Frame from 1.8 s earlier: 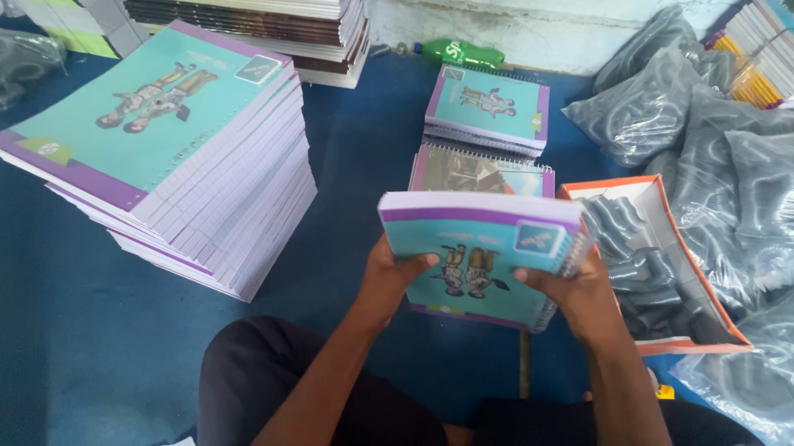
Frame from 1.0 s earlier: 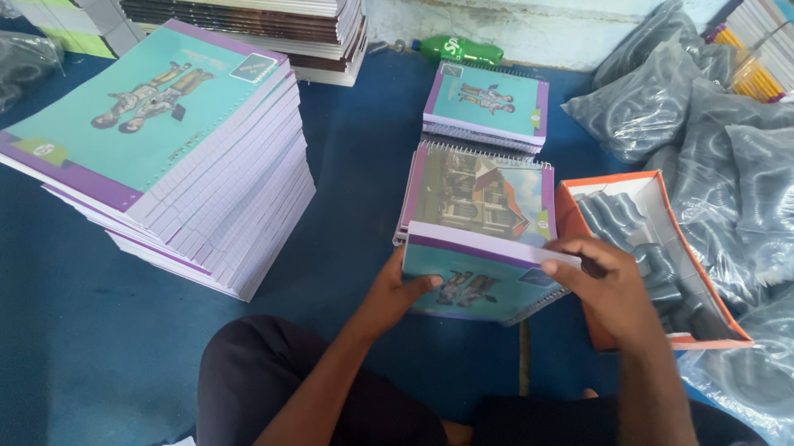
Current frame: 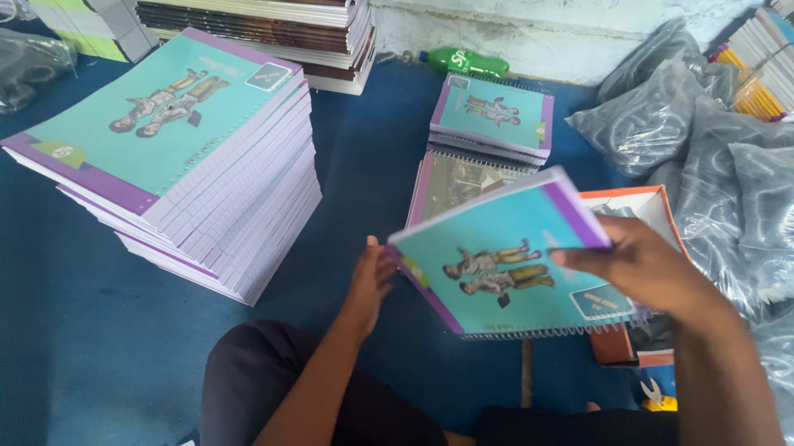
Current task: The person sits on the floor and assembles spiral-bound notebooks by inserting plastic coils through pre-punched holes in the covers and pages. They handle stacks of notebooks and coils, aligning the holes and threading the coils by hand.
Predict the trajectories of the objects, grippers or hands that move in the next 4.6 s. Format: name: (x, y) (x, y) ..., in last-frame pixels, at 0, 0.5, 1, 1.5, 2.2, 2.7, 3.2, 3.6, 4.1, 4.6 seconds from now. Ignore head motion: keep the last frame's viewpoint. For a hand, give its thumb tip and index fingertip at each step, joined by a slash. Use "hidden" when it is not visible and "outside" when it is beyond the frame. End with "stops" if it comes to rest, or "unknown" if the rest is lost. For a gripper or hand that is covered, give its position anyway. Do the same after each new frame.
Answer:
teal spiral-bound notebook: (509, 263) (515, 265) (524, 183) (517, 91) (498, 90) (497, 95) (497, 95) (495, 95) (476, 91) (476, 91)
left hand: (369, 240)/(389, 246) (427, 259)/(431, 252) (453, 159)/(455, 162) (464, 76)/(461, 80) (449, 81)/(445, 84) (447, 86)/(440, 88) (445, 88)/(437, 91) (441, 77)/(419, 74) (424, 130)/(413, 116) (421, 216)/(415, 199)
right hand: (555, 259)/(545, 237) (572, 261)/(562, 253) (588, 198)/(574, 196) (564, 107)/(563, 98) (540, 103)/(542, 98) (536, 108)/(535, 117) (533, 110)/(531, 119) (539, 103)/(570, 92) (523, 126)/(538, 111) (477, 211)/(483, 199)

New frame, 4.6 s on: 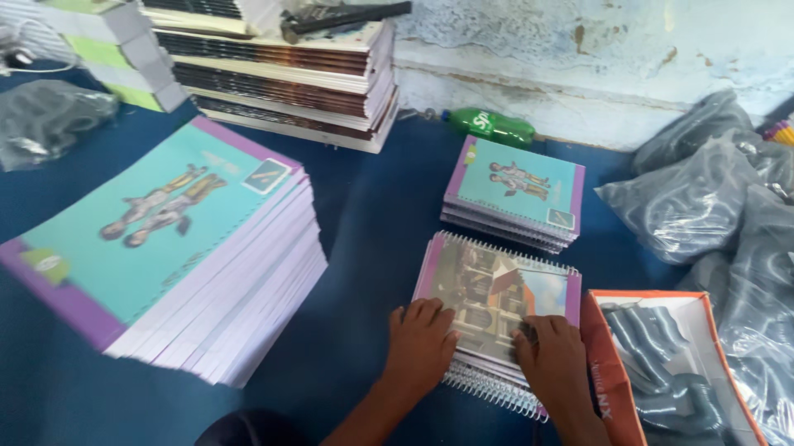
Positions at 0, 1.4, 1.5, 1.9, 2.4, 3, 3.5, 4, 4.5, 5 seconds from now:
teal unbound punched notebook: (159, 211) (159, 211) (159, 211) (159, 211) (159, 211) (203, 191) (199, 192) (200, 191) (208, 192) (226, 190)
left hand: (456, 336)/(451, 314) (182, 321)/(192, 307) (159, 319)/(170, 308) (121, 306)/(123, 296) (129, 291)/(136, 277) (123, 288)/(135, 275) (117, 287)/(141, 274) (113, 283)/(135, 278) (150, 298)/(137, 280) (153, 316)/(174, 316)
right hand: (518, 335)/(526, 321) (361, 182)/(364, 185) (355, 174)/(359, 175) (343, 173)/(343, 169) (346, 167)/(345, 167) (342, 167)/(343, 167) (336, 162)/(343, 167) (339, 163)/(350, 167) (335, 145)/(345, 154) (327, 156)/(334, 160)

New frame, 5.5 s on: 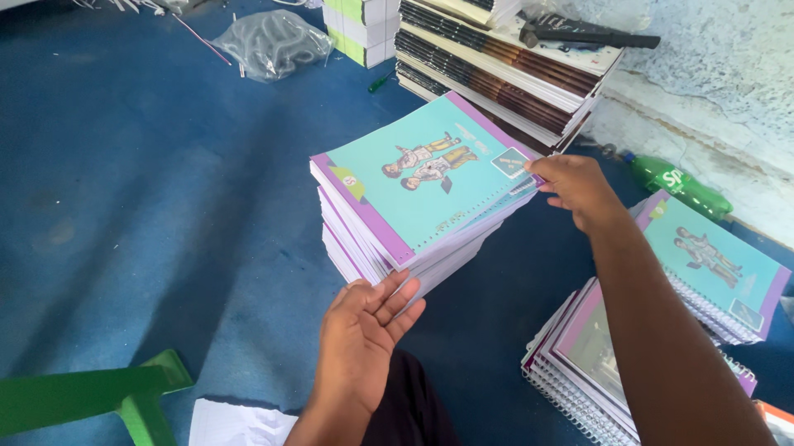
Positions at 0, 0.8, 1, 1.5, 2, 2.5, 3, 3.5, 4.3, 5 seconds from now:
teal unbound punched notebook: (427, 167) (428, 164) (427, 163) (424, 159) (425, 158) (540, 189) (692, 327) (762, 373) (743, 375) (765, 384)
left hand: (367, 287)/(380, 282) (376, 219)/(386, 218) (369, 189)/(392, 203) (382, 179)/(393, 179) (381, 191)/(382, 179) (459, 210)/(463, 192) (598, 306)/(602, 283) (632, 332)/(644, 311) (653, 317)/(646, 301) (656, 324)/(650, 310)
right hand: (531, 165)/(530, 169) (529, 167)/(530, 171) (528, 167)/(530, 172) (527, 167)/(528, 173) (538, 167)/(535, 168) (685, 171)/(613, 196) (769, 358)/(740, 343) outside outside outside

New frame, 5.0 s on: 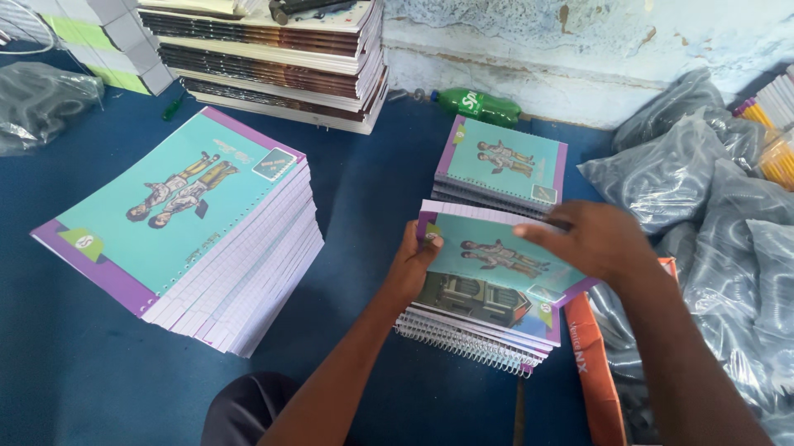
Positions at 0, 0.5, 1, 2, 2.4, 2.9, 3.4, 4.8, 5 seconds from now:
teal unbound punched notebook: (506, 254) (503, 255) (510, 238) (527, 247) (529, 246) (527, 243) (502, 270) (489, 301) (491, 302)
left hand: (440, 238)/(437, 227) (438, 239)/(435, 228) (433, 242)/(396, 225) (480, 245)/(465, 224) (479, 243)/(466, 224) (480, 240)/(468, 224) (464, 277)/(462, 273) (475, 328)/(464, 329) (476, 327)/(463, 327)
right hand: (524, 235)/(556, 224) (498, 247)/(499, 206) (524, 234)/(525, 211) (545, 263)/(550, 251) (545, 265)/(546, 255) (543, 259)/(548, 252) (521, 252)/(519, 237) (489, 280)/(484, 244) (488, 277)/(486, 229)

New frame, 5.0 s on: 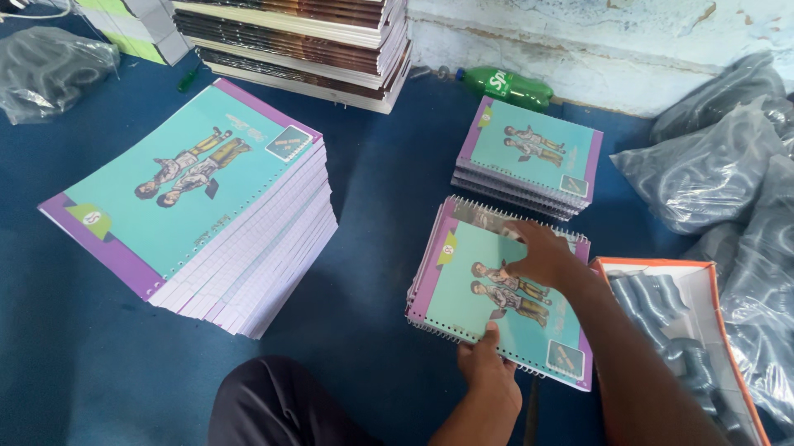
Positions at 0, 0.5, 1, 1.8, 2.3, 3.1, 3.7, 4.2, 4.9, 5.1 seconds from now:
clear plastic spiral coil: hidden hidden hidden hidden hidden (687, 425) outside (477, 385) (470, 356) (477, 352)
left hand: (493, 325)/(479, 323) (496, 340)/(487, 337) (482, 370)/(483, 367) (520, 400)/(528, 406) (543, 416)/(547, 420) outside/(576, 423) outside (478, 411)/(476, 356) (448, 356)/(458, 352) (450, 357)/(454, 351)
right hand: (508, 273)/(508, 222) (509, 274)/(507, 232) (529, 267)/(546, 236) (660, 390)/(670, 386) (673, 416)/(673, 400) (735, 439)/(717, 421) outside (519, 402)/(504, 382) (505, 377)/(496, 363) (518, 373)/(508, 360)

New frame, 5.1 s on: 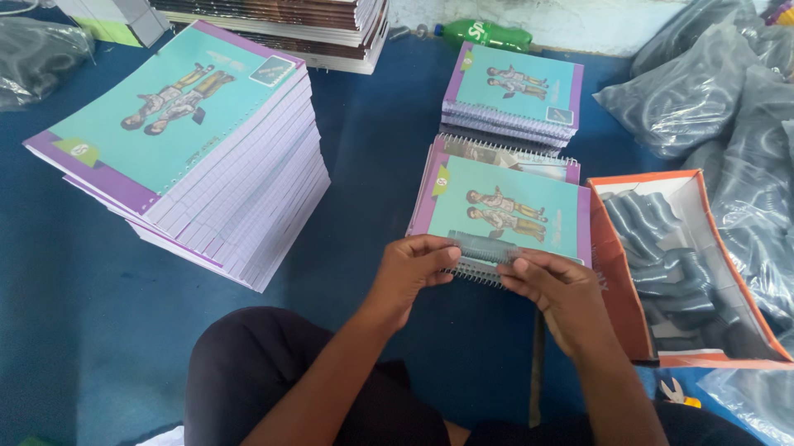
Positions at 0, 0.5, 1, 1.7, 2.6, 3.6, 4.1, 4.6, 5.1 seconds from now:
clear plastic spiral coil: (481, 248) (507, 252) (519, 236) (519, 229) (474, 262) (462, 269) (464, 267) (467, 270) (489, 268)
left hand: (455, 251)/(459, 250) (448, 245)/(458, 246) (425, 228)/(431, 224) (357, 208)/(359, 205) (436, 267)/(452, 267) (455, 269)/(453, 264) (447, 269)/(451, 263) (456, 274)/(450, 278) (443, 273)/(432, 285)
right hand: (523, 261)/(512, 255) (573, 264)/(561, 263) (623, 251)/(606, 251) (691, 252)/(702, 258) (514, 266)/(510, 275) (489, 273)/(480, 276) (489, 273)/(481, 278) (483, 275)/(475, 276) (546, 258)/(541, 266)

